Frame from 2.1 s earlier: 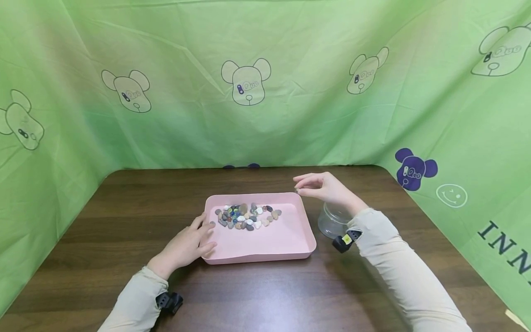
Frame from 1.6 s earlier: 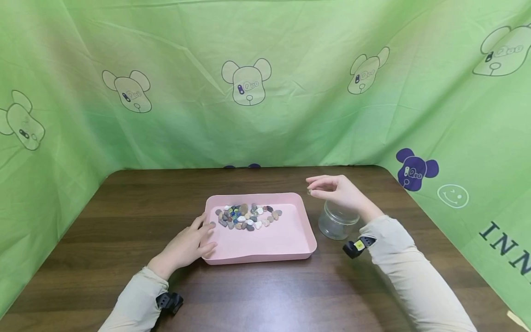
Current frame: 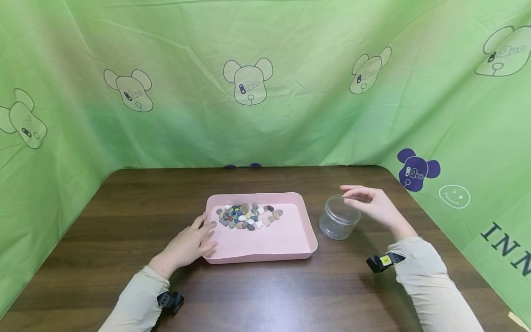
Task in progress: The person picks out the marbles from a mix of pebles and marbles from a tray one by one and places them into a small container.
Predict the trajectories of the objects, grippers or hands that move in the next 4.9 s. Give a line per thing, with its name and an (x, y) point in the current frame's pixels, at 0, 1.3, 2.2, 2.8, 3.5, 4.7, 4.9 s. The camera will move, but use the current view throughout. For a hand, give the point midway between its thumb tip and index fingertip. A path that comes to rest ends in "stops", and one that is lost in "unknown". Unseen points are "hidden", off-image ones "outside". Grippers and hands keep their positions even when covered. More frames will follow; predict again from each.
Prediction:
right hand: (358, 199) (370, 207) (355, 193) (316, 187) (287, 190) (280, 208) (279, 209)

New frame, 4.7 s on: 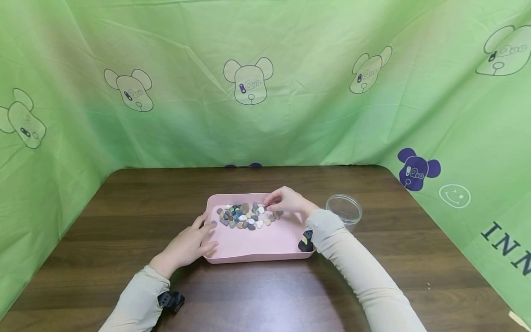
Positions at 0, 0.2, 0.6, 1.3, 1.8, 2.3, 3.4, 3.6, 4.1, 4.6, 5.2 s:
reddish glass marble: (266, 207) (266, 207) (267, 208) (265, 207) (265, 203) (267, 198) (281, 192) (286, 191) (304, 192) (323, 195) (341, 197)
right hand: (280, 207) (279, 208) (280, 211) (279, 207) (280, 202) (281, 197) (295, 191) (300, 190) (317, 191) (337, 193) (356, 197)

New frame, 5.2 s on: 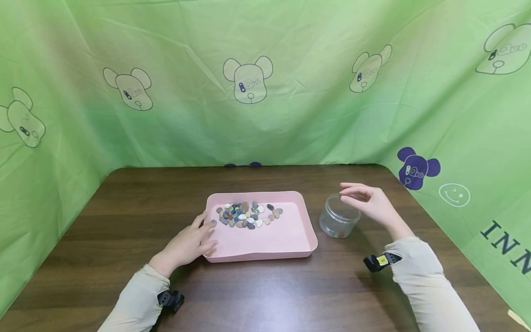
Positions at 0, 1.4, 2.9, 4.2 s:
right hand: (356, 196) (364, 198) (282, 188) (271, 210)

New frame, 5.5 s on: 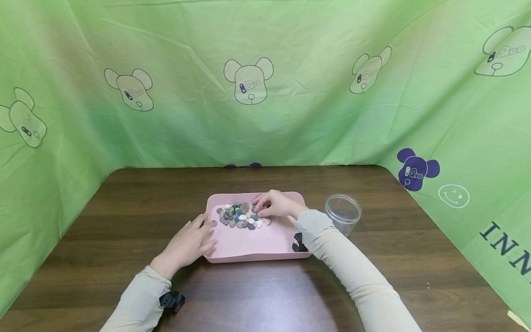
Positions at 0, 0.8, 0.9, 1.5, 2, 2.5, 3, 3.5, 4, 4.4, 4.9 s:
dark glass marble: (256, 211) (256, 205) (256, 204) (258, 199) (262, 196) (270, 194) (279, 192) (289, 192) (303, 194) (312, 194) (321, 197)
right hand: (271, 213) (272, 206) (272, 205) (274, 198) (277, 196) (285, 193) (294, 191) (303, 192) (317, 193) (327, 193) (337, 196)

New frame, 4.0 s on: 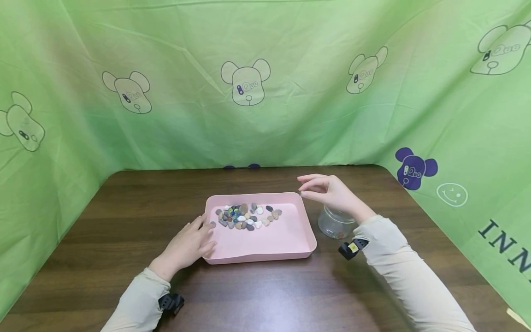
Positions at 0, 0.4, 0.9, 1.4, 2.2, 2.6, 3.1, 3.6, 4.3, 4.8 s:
dark glass marble: (300, 194) (310, 194) (319, 197) (331, 195) (344, 198) hidden hidden hidden hidden hidden
right hand: (315, 193) (325, 193) (335, 196) (345, 196) (360, 200) (364, 203) (367, 206) (368, 205) (354, 190) (315, 186)

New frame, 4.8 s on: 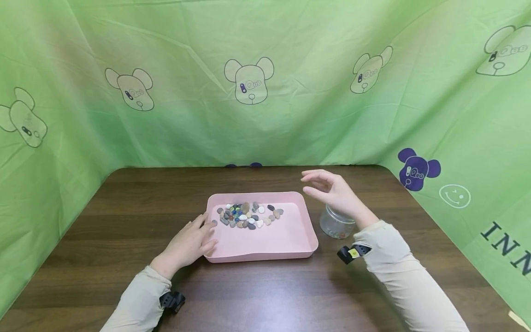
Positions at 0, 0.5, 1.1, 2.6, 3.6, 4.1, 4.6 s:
clear green glass marble: hidden hidden hidden (254, 209) (254, 207) (257, 200) (261, 196)
right hand: (317, 186) (291, 190) (275, 197) (268, 209) (269, 208) (273, 202) (276, 197)

